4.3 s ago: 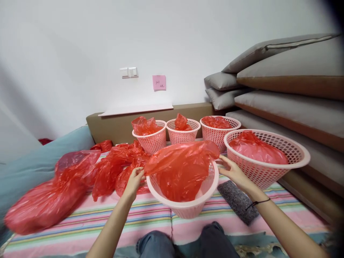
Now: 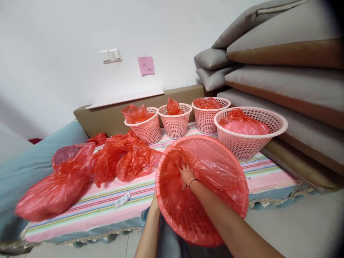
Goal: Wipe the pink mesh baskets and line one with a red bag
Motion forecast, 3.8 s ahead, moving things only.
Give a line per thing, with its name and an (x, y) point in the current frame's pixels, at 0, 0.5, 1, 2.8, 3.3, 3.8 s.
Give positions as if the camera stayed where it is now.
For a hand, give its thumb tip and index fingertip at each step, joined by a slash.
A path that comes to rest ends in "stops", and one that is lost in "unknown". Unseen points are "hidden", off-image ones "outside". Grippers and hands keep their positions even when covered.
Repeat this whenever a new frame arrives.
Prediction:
pink mesh basket: hidden (204, 191) (204, 190) (194, 188) (184, 185) (185, 191)
red plastic bag: (199, 186) (201, 186) (202, 183) (193, 179) (184, 180) (186, 184)

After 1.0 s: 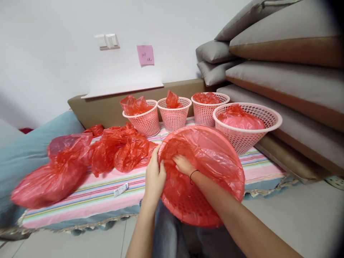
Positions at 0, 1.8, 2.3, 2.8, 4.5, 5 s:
pink mesh basket: (201, 178) (192, 177) (181, 174) (182, 180) (178, 183) (182, 176)
red plastic bag: (199, 173) (191, 169) (181, 171) (182, 175) (178, 176) (182, 170)
right hand: (172, 167)/(170, 159) (199, 194)/(190, 187) (210, 131)/(210, 123) (202, 134)/(202, 138) unknown

